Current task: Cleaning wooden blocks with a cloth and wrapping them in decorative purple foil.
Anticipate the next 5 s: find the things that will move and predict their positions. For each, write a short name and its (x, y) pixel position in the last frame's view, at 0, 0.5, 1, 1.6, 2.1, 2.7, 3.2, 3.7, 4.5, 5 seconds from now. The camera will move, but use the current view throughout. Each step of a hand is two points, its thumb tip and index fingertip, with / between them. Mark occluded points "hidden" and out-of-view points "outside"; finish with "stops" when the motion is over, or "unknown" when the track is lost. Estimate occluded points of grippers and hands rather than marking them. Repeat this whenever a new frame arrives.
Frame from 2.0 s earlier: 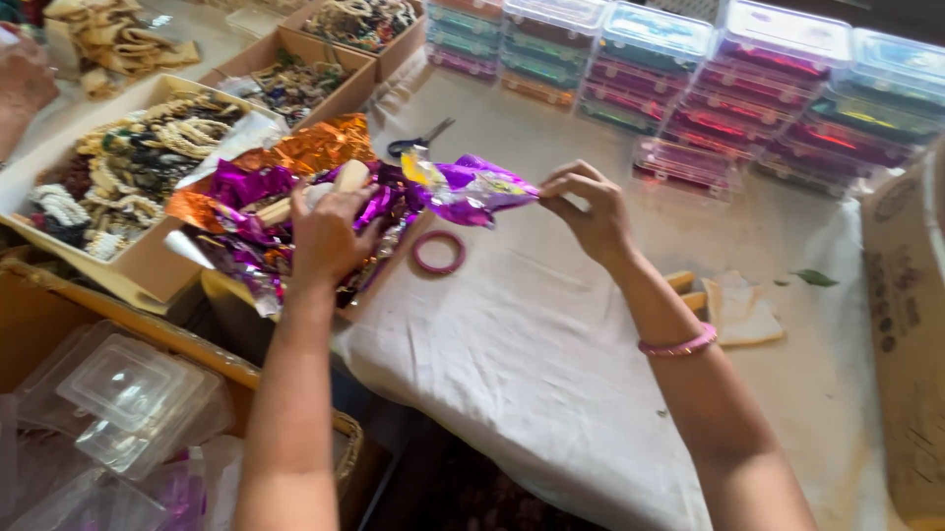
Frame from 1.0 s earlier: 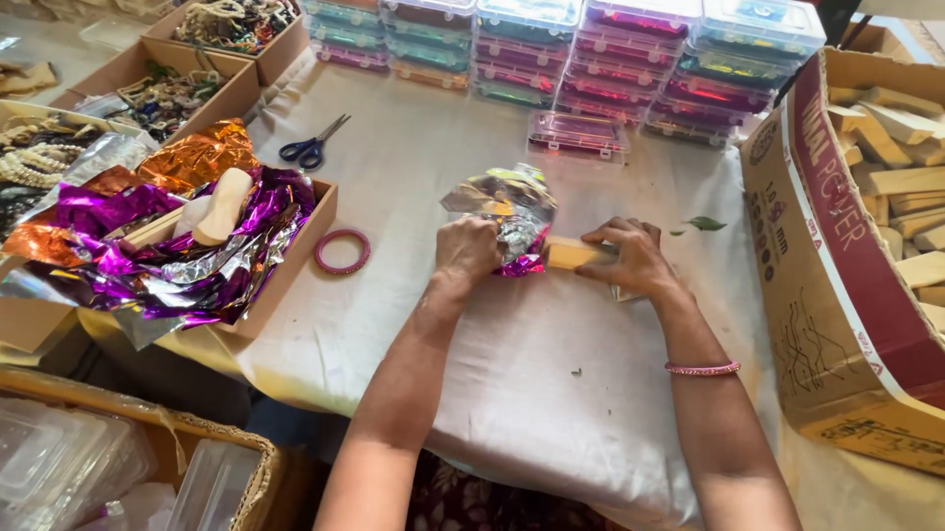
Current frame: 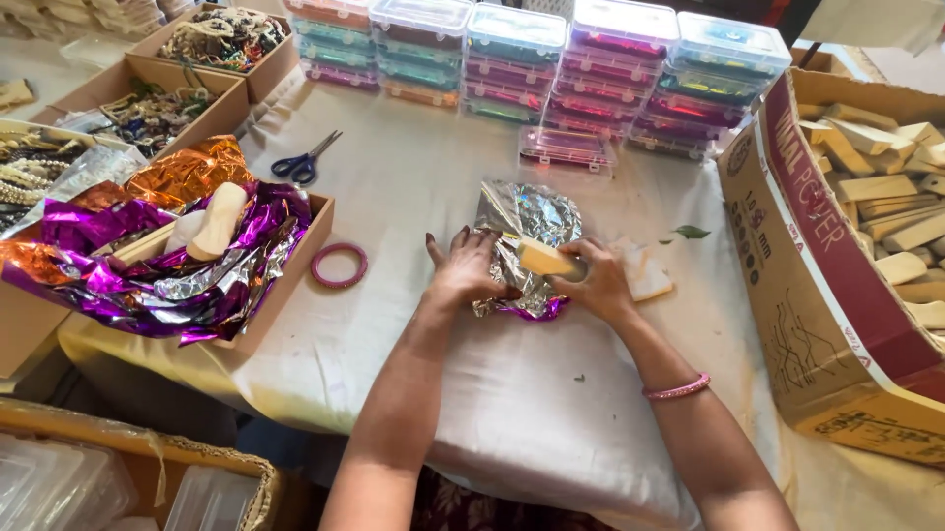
purple and silver foil sheet: (527, 243) (536, 241) (537, 241) (537, 242) (540, 238) (539, 237) (533, 239) (529, 247) (538, 246) (548, 261)
left hand: (519, 301)/(500, 234) (524, 277)/(527, 248) (527, 279)/(520, 247) (520, 279)/(522, 251) (534, 278)/(527, 249) (525, 255)/(515, 249) (520, 249)/(513, 237) (508, 245)/(491, 241) (536, 295)/(536, 263) (539, 311)/(542, 279)
right hand: (553, 280)/(564, 250) (550, 309)/(564, 234) (577, 261)/(577, 243) (557, 291)/(576, 261) (573, 265)/(581, 265) (576, 262)/(580, 254) (544, 282)/(543, 254) (544, 293)/(551, 257) (612, 239)/(626, 218) (603, 215)/(587, 209)

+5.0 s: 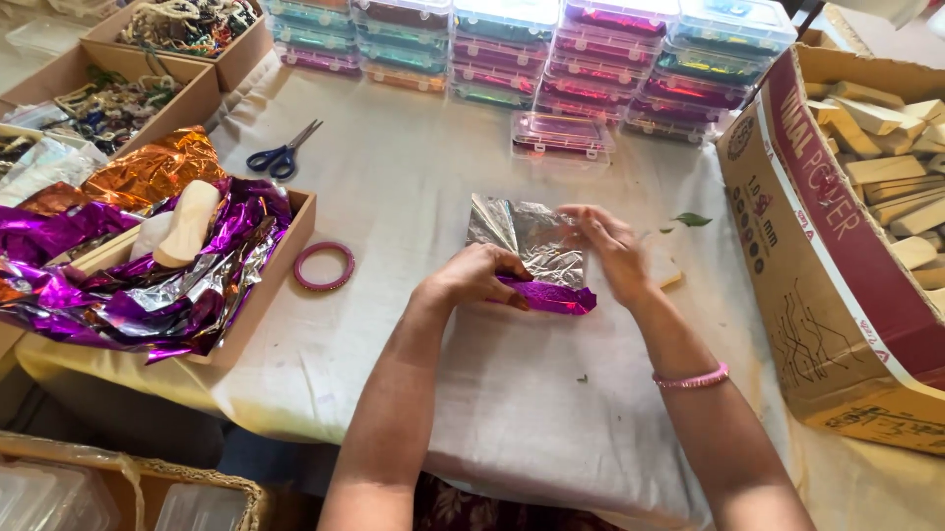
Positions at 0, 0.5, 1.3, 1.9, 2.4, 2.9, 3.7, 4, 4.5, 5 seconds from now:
purple and silver foil sheet: (534, 258) (532, 263) (526, 251) (525, 256) (530, 273) (531, 263) (529, 271) (538, 274) (543, 278) (543, 268)
left hand: (526, 311)/(528, 278) (525, 298)/(528, 277) (529, 303)/(519, 274) (522, 278)/(513, 262) (526, 277)/(515, 262) (528, 281)/(514, 271) (516, 294)/(510, 274) (517, 307)/(511, 281) (515, 302)/(515, 279) (527, 270)/(521, 264)
right hand: (590, 210)/(573, 204) (542, 249)/(536, 248) (545, 303)/(536, 275) (544, 287)/(533, 272) (550, 273)/(550, 269) (569, 239)/(579, 226) (538, 288)/(534, 272) (550, 250)/(565, 225) (565, 266)/(563, 263) (547, 285)/(543, 227)

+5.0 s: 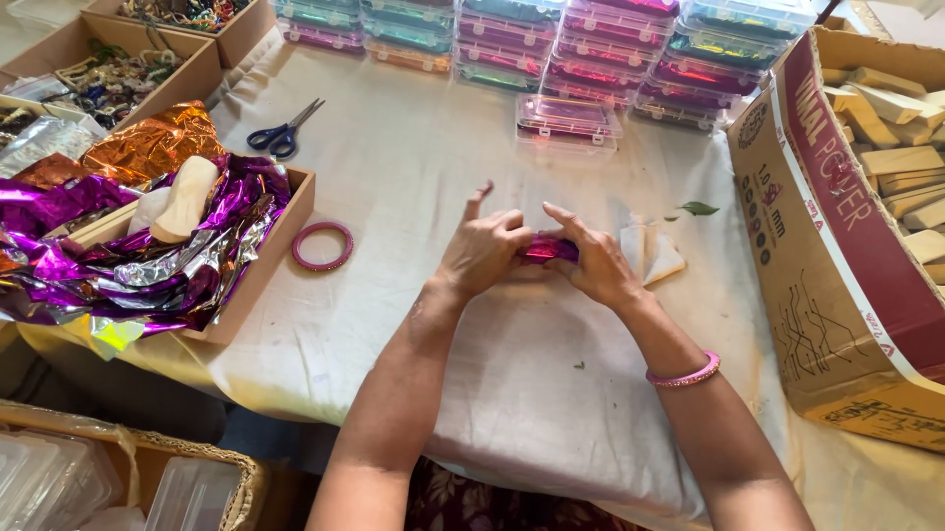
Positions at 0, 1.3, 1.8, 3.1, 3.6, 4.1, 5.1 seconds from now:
purple and silver foil sheet: (543, 249) (537, 263) (524, 257) (546, 135) (563, 144) (574, 148) hidden
clear plastic box with purple contents: (567, 122) (567, 122) (567, 122) (567, 122) (567, 122) (574, 123) (560, 103)
left hand: (528, 252)/(521, 245) (519, 245)/(517, 241) (516, 243)/(514, 240) (526, 116)/(512, 75) (544, 136)/(542, 138) (548, 146)/(544, 145) (554, 157)/(544, 117)
right hand: (547, 266)/(544, 207) (560, 258)/(553, 241) (535, 282)/(538, 229) (564, 161)/(565, 128) (578, 157)/(569, 135) (601, 157)/(608, 146) (584, 172)/(586, 135)

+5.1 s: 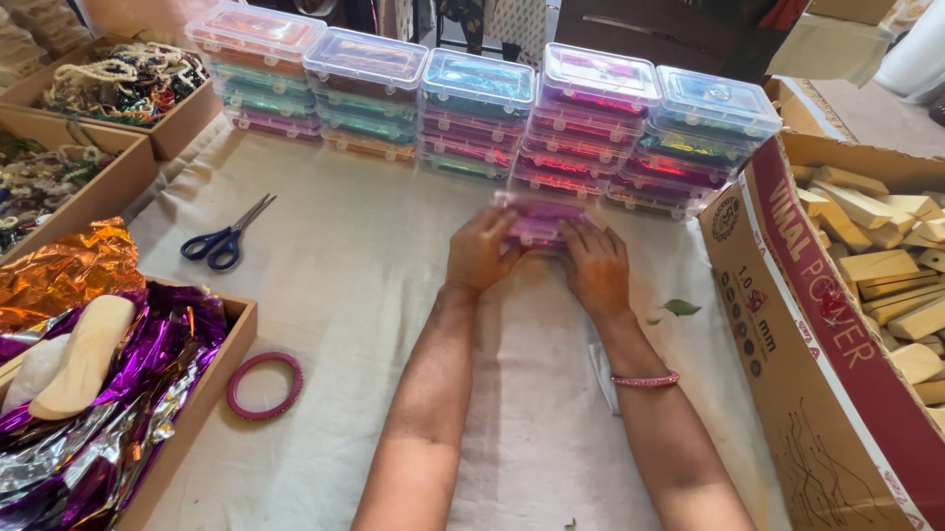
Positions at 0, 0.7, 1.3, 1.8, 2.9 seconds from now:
clear plastic box with purple contents: (540, 221) (425, 39) (402, 30) stops
left hand: (533, 244)/(521, 205) (471, 190)/(468, 175) (485, 196)/(485, 193) (426, 208)/(430, 213) (501, 312)/(490, 314)
right hand: (564, 256)/(564, 222) (496, 64)/(473, 43) (507, 88)/(514, 27) (871, 148)/(926, 128) (900, 328)/(848, 288)

